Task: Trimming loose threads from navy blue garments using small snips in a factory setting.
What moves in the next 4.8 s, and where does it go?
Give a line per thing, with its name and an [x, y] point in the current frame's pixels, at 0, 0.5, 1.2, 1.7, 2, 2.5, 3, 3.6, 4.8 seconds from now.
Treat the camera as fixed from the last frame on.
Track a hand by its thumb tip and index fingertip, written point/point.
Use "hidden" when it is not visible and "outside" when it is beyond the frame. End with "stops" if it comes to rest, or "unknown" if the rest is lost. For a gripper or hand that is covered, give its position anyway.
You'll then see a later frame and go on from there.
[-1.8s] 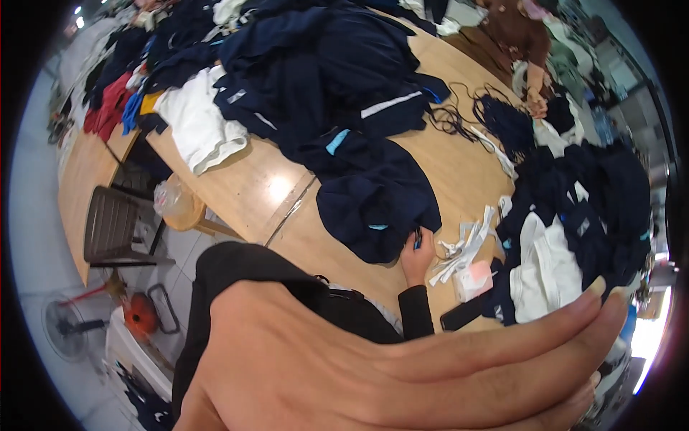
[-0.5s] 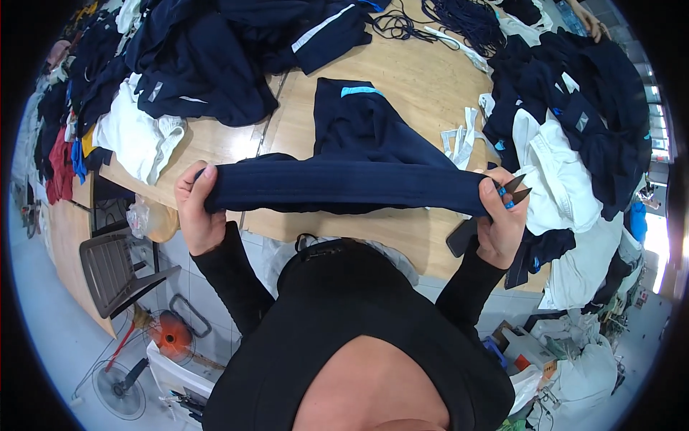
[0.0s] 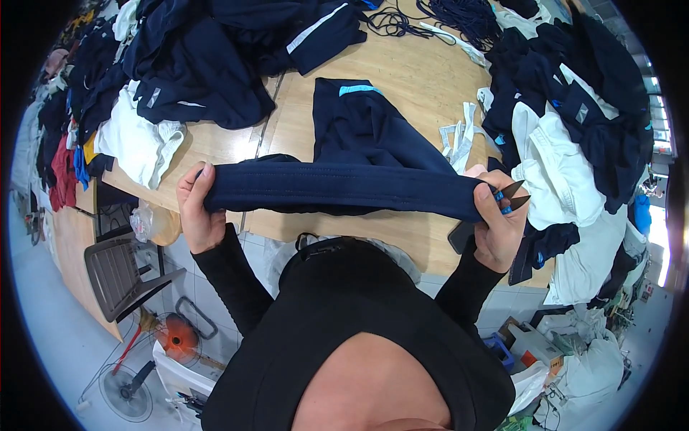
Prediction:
navy shorts with light blue stripe: [355, 162] [363, 158] [356, 157] [357, 160] [358, 156] [356, 160] [356, 160] [356, 161] [354, 180]
blue-handled thread snips: [507, 198] [451, 192] [422, 230] [456, 210] [397, 229] [434, 200] [411, 215] [418, 212] [431, 268]
left hand: [208, 168]/[216, 172] [369, 175]/[372, 144] [369, 208]/[367, 200] [365, 212]/[367, 199] [360, 208]/[365, 195] [359, 210]/[365, 201] [361, 218]/[367, 205] [360, 214]/[365, 203] [326, 219]/[313, 235]
right hand: [477, 185]/[473, 186] [417, 184]/[423, 187] [382, 210]/[385, 194] [423, 195]/[435, 189] [383, 198]/[382, 190] [434, 199]/[431, 189] [384, 218]/[397, 200] [389, 211]/[403, 200] [418, 227]/[431, 227]

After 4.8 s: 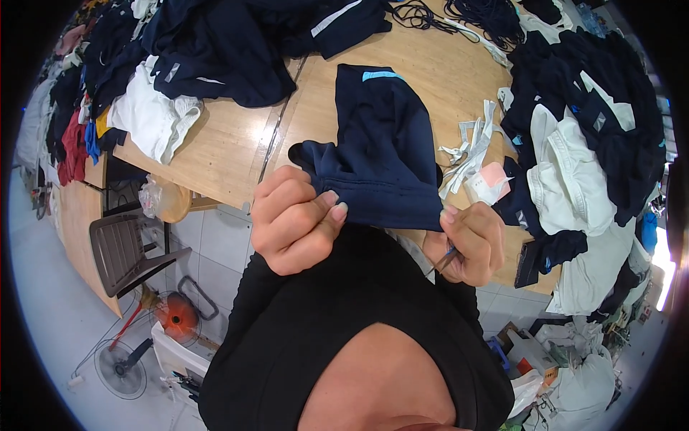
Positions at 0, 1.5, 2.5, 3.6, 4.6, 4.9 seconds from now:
navy shorts with light blue stripe: [377, 159] [368, 154] [376, 143] [383, 131] stops
blue-handled thread snips: [448, 256] [499, 225] [460, 215] [429, 192] [401, 185] [405, 181]
left hand: [346, 198]/[332, 212] [279, 169]/[254, 188] [389, 172]/[405, 183] [356, 159]/[337, 162] [377, 181]/[364, 176] [383, 186]/[371, 180]
right hand: [438, 214]/[451, 214] [511, 190]/[511, 192] [455, 189]/[459, 191] [405, 176]/[409, 176] [386, 180]/[407, 165] [391, 177]/[414, 170]

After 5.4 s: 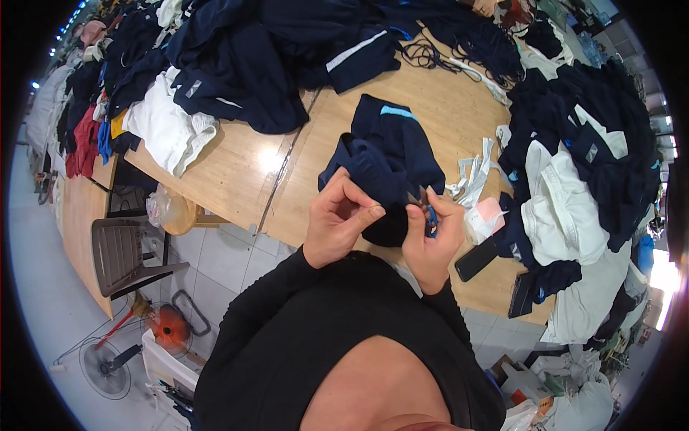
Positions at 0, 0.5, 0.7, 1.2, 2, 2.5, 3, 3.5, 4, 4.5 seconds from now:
navy shorts with light blue stripe: [385, 162] [371, 176] [382, 171] [377, 170] stops
blue-handled thread snips: [427, 211] [407, 197] [408, 194] [412, 192] [414, 195] [413, 193] stops
left hand: [380, 212]/[368, 207] [265, 120]/[201, 107] [79, 275]/[152, 60] unknown
right hand: [402, 208]/[422, 198] [394, 185]/[399, 190] [397, 187]/[401, 195] [398, 186]/[402, 193] [400, 188]/[402, 194] [399, 187]/[401, 190] [398, 186]/[402, 190] [398, 185]/[400, 187] [398, 187]/[402, 193] [404, 184]/[402, 188]

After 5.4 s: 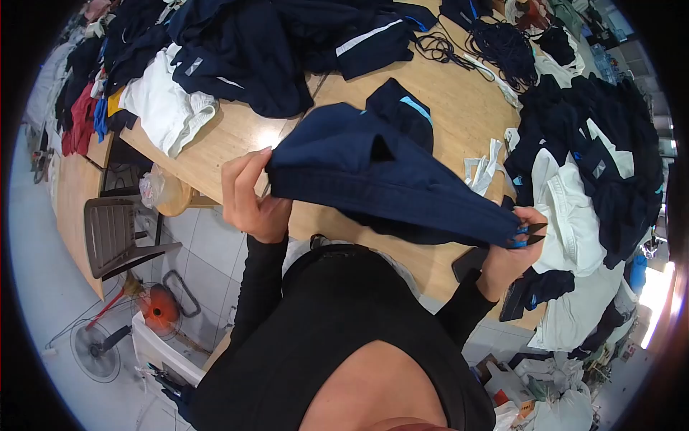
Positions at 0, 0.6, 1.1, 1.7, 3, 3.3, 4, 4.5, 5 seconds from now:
navy shorts with light blue stripe: [382, 172] [371, 180] [370, 182] [370, 181] [382, 182] [381, 182] [390, 177] [391, 177] [399, 173]
blue-handled thread snips: [525, 235] [532, 234] [541, 239] [505, 223] [539, 243] [542, 236] [412, 216] [440, 212] [447, 212]
left hand: [285, 156]/[263, 147] [271, 166]/[239, 158] [261, 168]/[232, 161] [293, 172]/[282, 152] [275, 183]/[259, 163] [274, 181]/[255, 155] [362, 187]/[368, 167] [350, 173]/[358, 160] [380, 194]/[374, 178]
right hand: [495, 212]/[517, 207] [506, 209]/[527, 207] [527, 212]/[539, 215] [480, 206]/[500, 201] [528, 225]/[536, 221] [529, 223]/[539, 216] [386, 209]/[394, 200] [415, 203]/[417, 201] [423, 201]/[426, 199]

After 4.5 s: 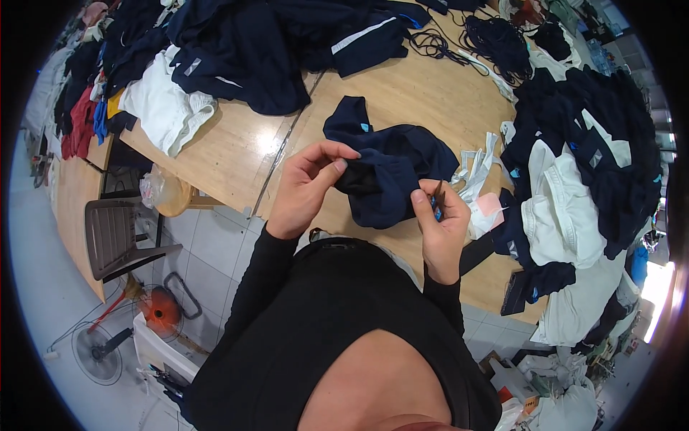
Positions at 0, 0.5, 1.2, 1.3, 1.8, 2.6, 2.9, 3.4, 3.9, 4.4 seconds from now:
navy shorts with light blue stripe: [388, 167] [396, 164] [358, 159] [359, 162] [367, 160] stops
blue-handled thread snips: [437, 201] [444, 201] [381, 196] [395, 190] [430, 172] [410, 163] stops
left hand: [347, 164]/[355, 151] [377, 183]/[371, 168] [292, 141]/[284, 133] [300, 148]/[287, 134] [320, 152]/[308, 140] [310, 155]/[304, 145] stops
right hand: [412, 193]/[414, 191] [420, 191]/[423, 189] [365, 194]/[365, 187] [384, 182]/[381, 177] [417, 165]/[420, 158] [403, 158]/[405, 150] stops

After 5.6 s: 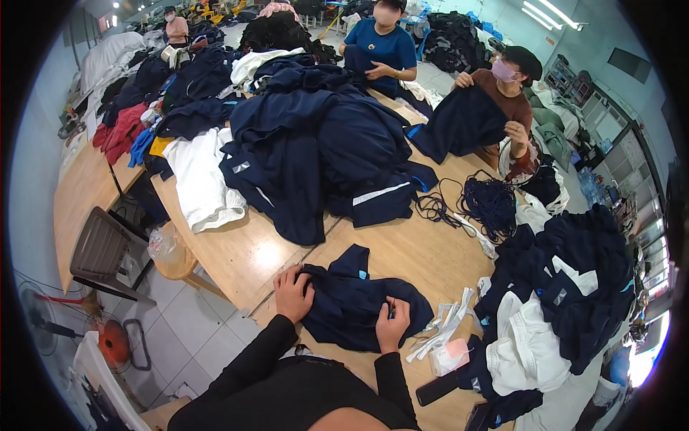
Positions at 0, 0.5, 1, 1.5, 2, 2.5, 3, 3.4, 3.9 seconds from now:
blue-handled thread snips: [391, 311] [391, 311] [391, 311] [391, 311] [392, 311] [391, 311] [392, 309] [394, 312] [434, 359]
right hand: [387, 305]/[390, 299] [388, 304]/[391, 299] [387, 304]/[390, 299] [388, 305]/[391, 299] [387, 304]/[390, 298] [388, 304]/[390, 299] [387, 304]/[390, 299] [389, 305]/[397, 302] [455, 332]/[448, 332]

